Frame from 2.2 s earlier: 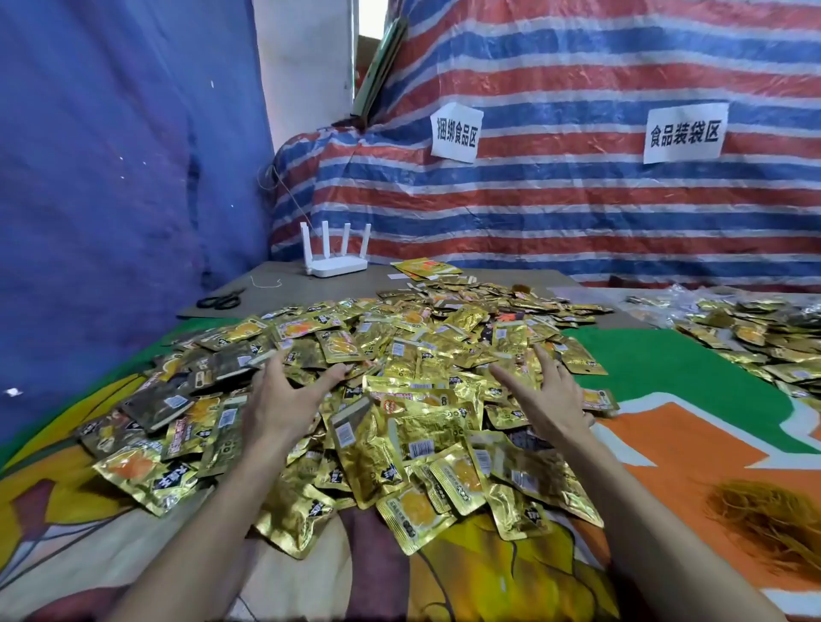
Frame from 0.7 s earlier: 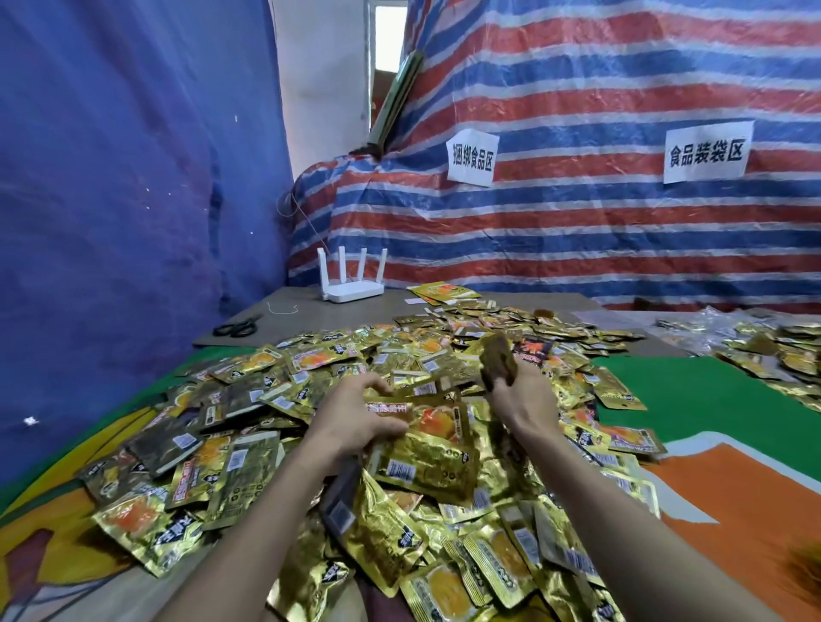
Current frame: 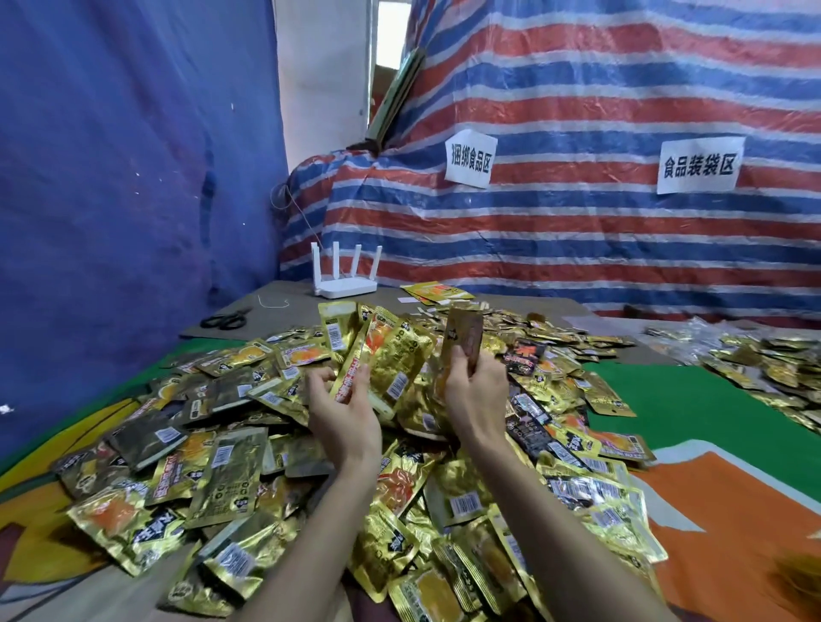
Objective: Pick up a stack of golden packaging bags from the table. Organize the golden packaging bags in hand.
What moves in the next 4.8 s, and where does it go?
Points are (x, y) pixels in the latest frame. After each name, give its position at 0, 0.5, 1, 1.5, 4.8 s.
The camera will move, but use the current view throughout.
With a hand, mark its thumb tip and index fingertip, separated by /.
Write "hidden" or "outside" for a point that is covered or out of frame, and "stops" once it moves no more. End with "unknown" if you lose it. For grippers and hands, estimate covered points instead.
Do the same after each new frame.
stack of golden packaging bags: (410, 365) (434, 359) (413, 360) (408, 376) (382, 444)
left hand: (360, 362)/(341, 377) (425, 393)/(419, 346) (417, 435)/(400, 370) (421, 448)/(396, 390) (402, 434)/(406, 400)
right hand: (457, 345)/(447, 366) (417, 335)/(416, 355) (384, 376)/(392, 358) (370, 404)/(391, 382) (677, 494)/(673, 493)

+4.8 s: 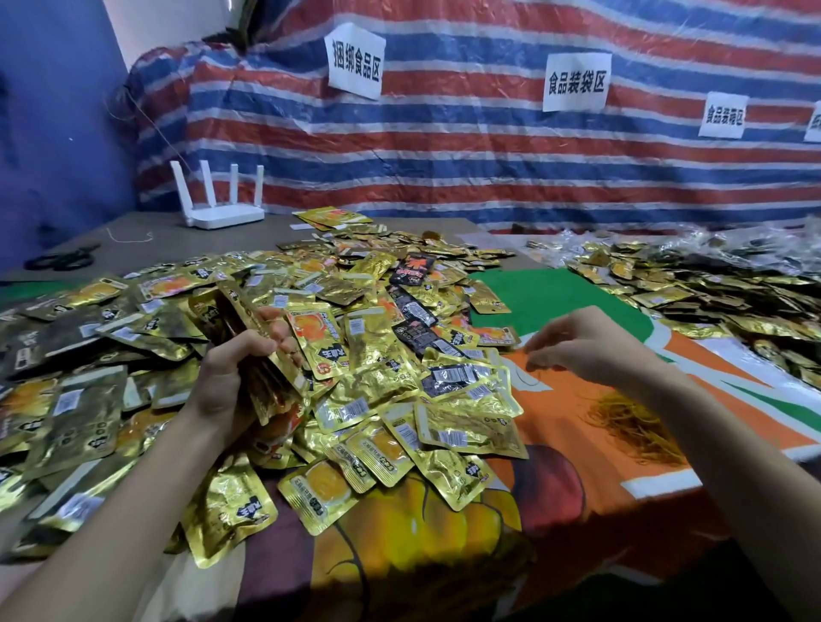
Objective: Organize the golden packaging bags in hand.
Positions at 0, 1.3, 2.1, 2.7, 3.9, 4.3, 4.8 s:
stack of golden packaging bags: (254, 355) (276, 373) (268, 367) (238, 363) (201, 334) (186, 323) (227, 304)
yellow rubber band: hidden hidden hidden (281, 351) (287, 331) (232, 347) (264, 319)
left hand: (275, 342)/(277, 309) (312, 381)/(337, 353) (307, 375)/(329, 340) (278, 348)/(303, 334) (241, 319)/(242, 308) (226, 307)/(252, 287) (275, 352)/(290, 317)
right hand: (527, 360)/(524, 360) (352, 338)/(353, 335) (570, 367)/(581, 369) (276, 375)/(272, 351) (256, 356)/(294, 280) (203, 382)/(231, 301) (256, 349)/(262, 284)

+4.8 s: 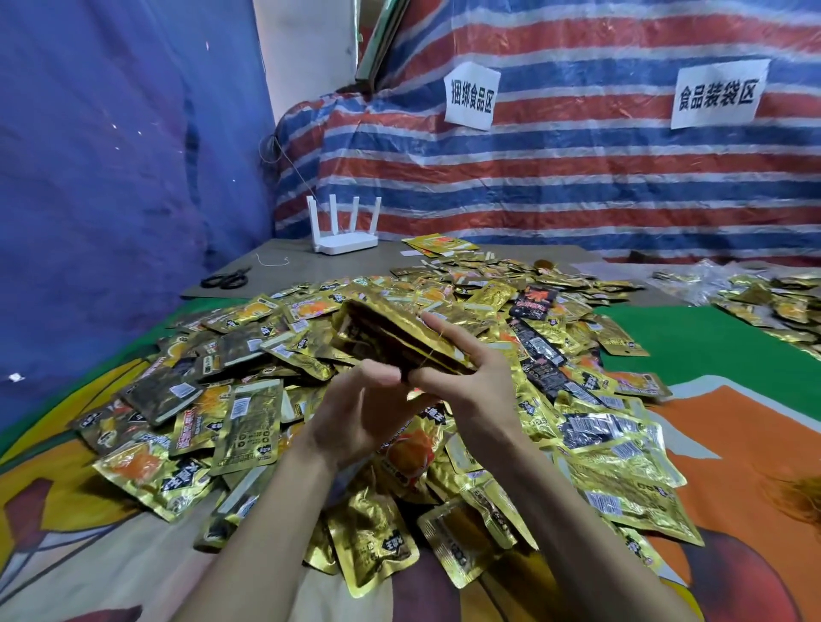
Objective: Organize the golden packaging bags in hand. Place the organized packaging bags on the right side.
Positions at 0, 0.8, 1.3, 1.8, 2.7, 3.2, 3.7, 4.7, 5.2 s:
stack of golden packaging bags: (400, 340) (432, 363) (433, 356) (523, 344) (712, 362) (717, 366) (722, 371) stops
yellow rubber band: (417, 353) (443, 373) (440, 351) (529, 338) hidden hidden hidden hidden hidden
left hand: (431, 388)/(437, 352) (416, 357)/(435, 357) (437, 358)/(410, 352) (476, 349)/(452, 329) (576, 363)/(578, 362) (525, 355)/(532, 342) (505, 501)/(463, 420) (433, 414)/(399, 399) (413, 398)/(409, 396)
right hand: (409, 381)/(415, 317) (452, 401)/(439, 339) (445, 377)/(458, 334) (533, 354)/(522, 361) (702, 348)/(734, 364) (654, 319)/(666, 301) (591, 523)/(581, 419) (496, 381)/(502, 379) (510, 364)/(515, 359)

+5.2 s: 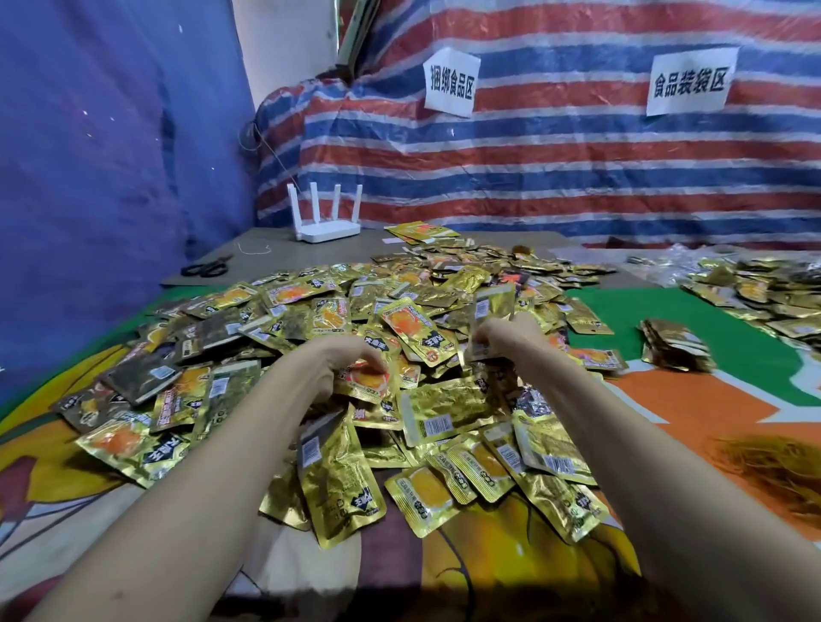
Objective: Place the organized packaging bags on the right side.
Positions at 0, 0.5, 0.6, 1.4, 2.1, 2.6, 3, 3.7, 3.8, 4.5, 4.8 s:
stack of golden packaging bags: (423, 359) (344, 364) (341, 354) (391, 303) (402, 306) (402, 323) (410, 326) (373, 337) (369, 332) (410, 331) (415, 328)
left hand: (385, 375)/(382, 373) (357, 353)/(359, 356) (351, 342)/(353, 343) (394, 323)/(373, 298) (419, 348)/(401, 308) (435, 375)/(408, 316) (431, 378)/(404, 315) (399, 355)/(402, 349) (399, 355)/(396, 338) (427, 376)/(410, 326) (440, 373)/(425, 322)
right hand: (478, 342)/(483, 338) (499, 315)/(508, 307) (503, 307)/(513, 300) (451, 277)/(451, 272) (664, 489)/(716, 515) (561, 365)/(521, 327) (368, 337)/(377, 289) (421, 335)/(410, 306) (445, 313)/(440, 290) (393, 329)/(382, 307) (385, 335)/(377, 294)

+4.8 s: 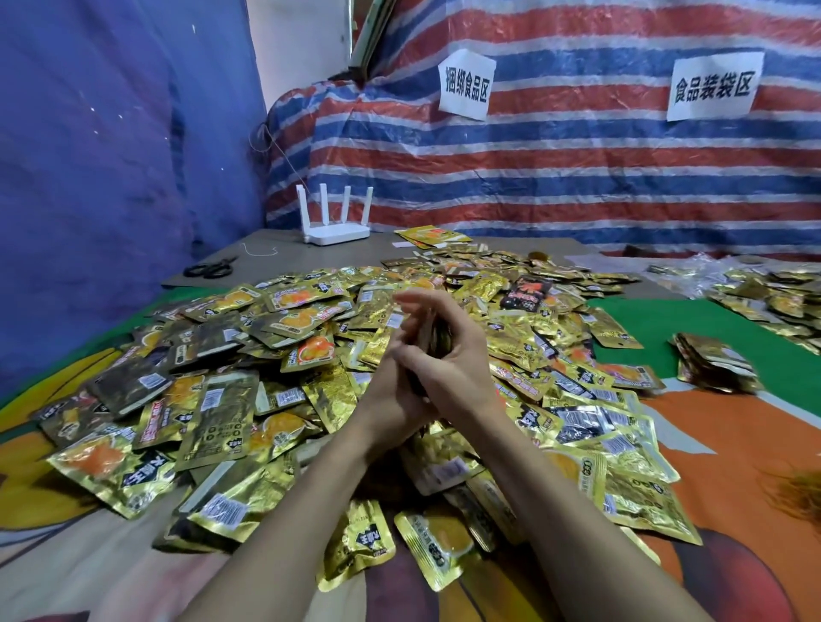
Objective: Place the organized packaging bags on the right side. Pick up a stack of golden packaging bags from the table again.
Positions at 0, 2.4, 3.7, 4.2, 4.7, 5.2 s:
stack of golden packaging bags: (431, 340) (386, 370) (398, 376) (406, 384) (418, 393) (359, 342)
yellow rubber band: hidden hidden (432, 354) (434, 369) (465, 331) (418, 365)
left hand: (458, 391)/(442, 333) (399, 339)/(410, 326) (429, 369)/(435, 357) (435, 379)/(438, 367) (441, 390)/(451, 384) (384, 328)/(370, 318)
right hand: (398, 348)/(390, 301) (799, 478)/(812, 486) (431, 347)/(430, 347) (438, 366)/(434, 380) (448, 352)/(440, 312) (386, 405)/(413, 338)

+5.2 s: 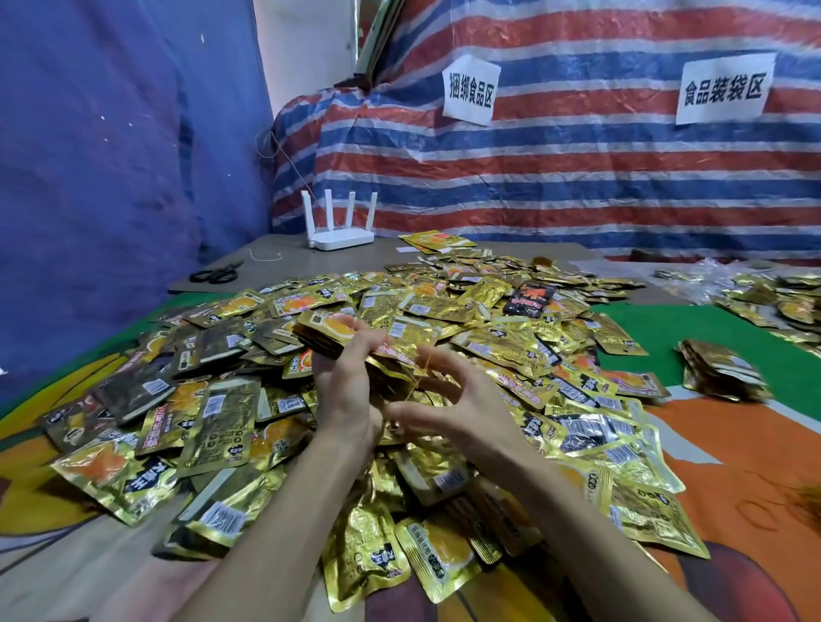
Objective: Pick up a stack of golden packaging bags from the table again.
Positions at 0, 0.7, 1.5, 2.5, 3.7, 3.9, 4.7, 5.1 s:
stack of golden packaging bags: (359, 349) (377, 351) (401, 348) (447, 334) (452, 348) (479, 354) (816, 396) (804, 401)
yellow rubber band: (418, 372) (428, 343) (410, 343) (447, 336) (452, 348) (478, 353) hidden hidden
left hand: (385, 335)/(371, 325) (395, 337)/(389, 325) (414, 334)/(441, 319) (444, 384)/(439, 382) (475, 378)/(427, 307) (477, 371)/(430, 301) (480, 401)/(485, 386) (488, 412)/(481, 380)
right hand: (385, 412)/(414, 344) (399, 381)/(422, 315) (433, 396)/(405, 327) (461, 351)/(455, 345) (454, 366)/(448, 344) (482, 367)/(485, 334) (815, 389)/outside (727, 315)/(789, 308)

